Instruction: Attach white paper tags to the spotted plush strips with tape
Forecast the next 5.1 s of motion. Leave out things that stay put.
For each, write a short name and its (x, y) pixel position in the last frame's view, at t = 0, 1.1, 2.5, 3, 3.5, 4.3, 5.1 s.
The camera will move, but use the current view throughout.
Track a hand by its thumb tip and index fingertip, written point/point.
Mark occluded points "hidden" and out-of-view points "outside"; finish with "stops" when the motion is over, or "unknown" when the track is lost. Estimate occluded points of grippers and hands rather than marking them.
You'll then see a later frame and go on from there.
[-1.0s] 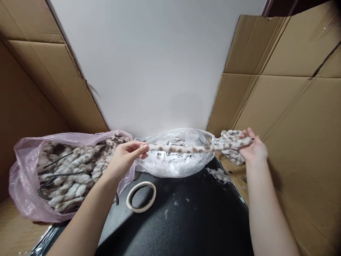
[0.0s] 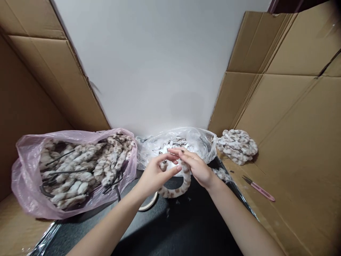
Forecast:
white plush strip with brown spots: (174, 193) (172, 203) (173, 212) (171, 201) (187, 177) (170, 204) (158, 234)
left hand: (181, 165)/(179, 162) (183, 175)/(178, 180) (185, 181)/(182, 185) (176, 163)/(173, 175) (175, 158)/(166, 170) (177, 162)/(176, 173) (87, 217)/(79, 231)
right hand: (178, 151)/(169, 151) (175, 169)/(175, 168) (172, 167)/(184, 177) (182, 154)/(190, 167) unknown

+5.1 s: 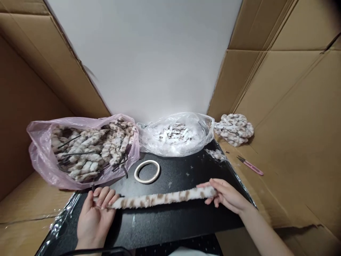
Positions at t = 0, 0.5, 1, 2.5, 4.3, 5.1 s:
white plush strip with brown spots: (160, 199) (165, 195) (166, 191) (164, 193) (161, 202) (135, 178)
left hand: (100, 188)/(95, 198) (98, 192)/(93, 205) (97, 193)/(90, 206) (89, 195)/(86, 208) unknown
right hand: (208, 179)/(204, 188) (217, 172)/(221, 186) (221, 170)/(222, 183) (222, 176)/(227, 178) (176, 175)/(173, 170) (191, 180)/(191, 162)

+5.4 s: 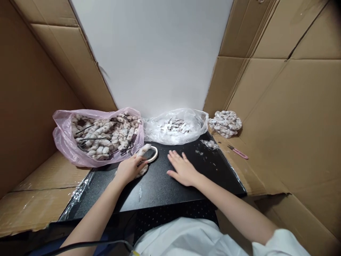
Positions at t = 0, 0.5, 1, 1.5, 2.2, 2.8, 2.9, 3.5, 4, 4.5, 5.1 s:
white plush strip with brown spots: (142, 168) (139, 172) (139, 171) (139, 173) (139, 173) (139, 174) (139, 174) (138, 174) (139, 173) (145, 176) (167, 175)
left hand: (146, 162)/(144, 162) (142, 164)/(139, 163) (143, 164)/(139, 164) (143, 164)/(139, 164) (143, 164)/(139, 164) (142, 165)/(139, 165) (142, 165)/(138, 165) (142, 165)/(139, 165) (142, 164)/(140, 164) (147, 153)/(146, 157) (176, 157)/(177, 165)
right hand: (166, 172)/(166, 155) (191, 155)/(190, 145) (194, 169)/(188, 155) (196, 190)/(187, 169) (201, 180)/(194, 162) (210, 179)/(205, 160) (209, 168)/(207, 152) (229, 156)/(234, 145) (226, 150)/(228, 141) (213, 153)/(211, 148) (179, 144)/(178, 149)

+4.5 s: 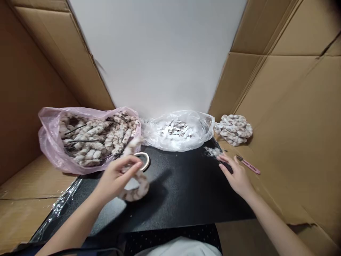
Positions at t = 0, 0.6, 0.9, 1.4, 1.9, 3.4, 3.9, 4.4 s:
white plush strip with brown spots: (137, 193) (165, 190) (163, 190) (166, 188) (171, 194) (170, 190) (171, 193) (170, 193)
left hand: (142, 164)/(141, 168) (176, 167)/(178, 176) (177, 167)/(176, 178) (156, 148)/(159, 154) (167, 156)/(166, 154) (169, 159)/(171, 153) (172, 158)/(173, 151) (171, 158)/(173, 152)
right hand: (220, 164)/(217, 158) (180, 152)/(179, 157) (179, 155)/(177, 160) (186, 150)/(183, 162) (186, 140)/(184, 141) (179, 139)/(180, 143) (172, 151)/(171, 155) unknown

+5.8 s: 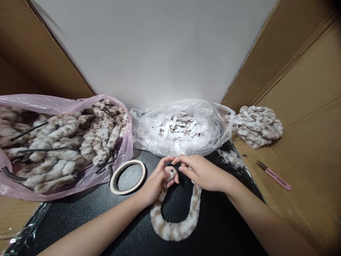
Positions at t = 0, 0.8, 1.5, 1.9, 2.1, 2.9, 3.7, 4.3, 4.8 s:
white plush strip with brown spots: (177, 232) (176, 233) (177, 236) (180, 226) (179, 226) (180, 227) (179, 227) (179, 228) (181, 225)
left hand: (172, 174)/(175, 161) (170, 176)/(173, 162) (169, 171)/(172, 158) (177, 172)/(179, 175) (175, 169)/(176, 177) (175, 167)/(174, 175) (170, 167)/(175, 172) (172, 167)/(170, 178) (174, 171)/(177, 182)
right hand: (181, 168)/(172, 167) (175, 178)/(164, 179) (171, 180)/(170, 181) (177, 169)/(178, 171) (180, 162)/(179, 164) (174, 164)/(178, 161) (170, 174)/(166, 166) (172, 171)/(169, 170) (176, 162)/(174, 161)

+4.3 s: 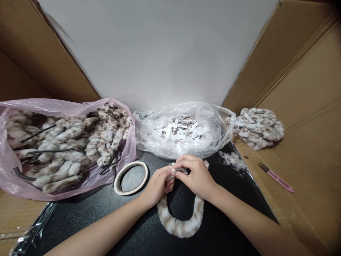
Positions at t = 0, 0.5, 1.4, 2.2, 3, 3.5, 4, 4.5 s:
white plush strip with brown spots: (182, 229) (184, 225) (183, 224) (183, 227) (182, 228) (185, 232) (178, 236) (180, 224)
left hand: (174, 168)/(172, 179) (177, 172)/(179, 183) (173, 164)/(172, 179) (183, 179)/(175, 193) (181, 182)/(175, 184) (183, 182)/(181, 163) (172, 187)/(177, 177) (168, 180)/(174, 176)
right hand: (174, 172)/(171, 171) (178, 164)/(176, 162) (176, 171)/(170, 170) (181, 179)/(171, 177) (177, 182)/(168, 179) (179, 182)/(173, 187) (173, 193)/(164, 189) (210, 171)/(208, 165)

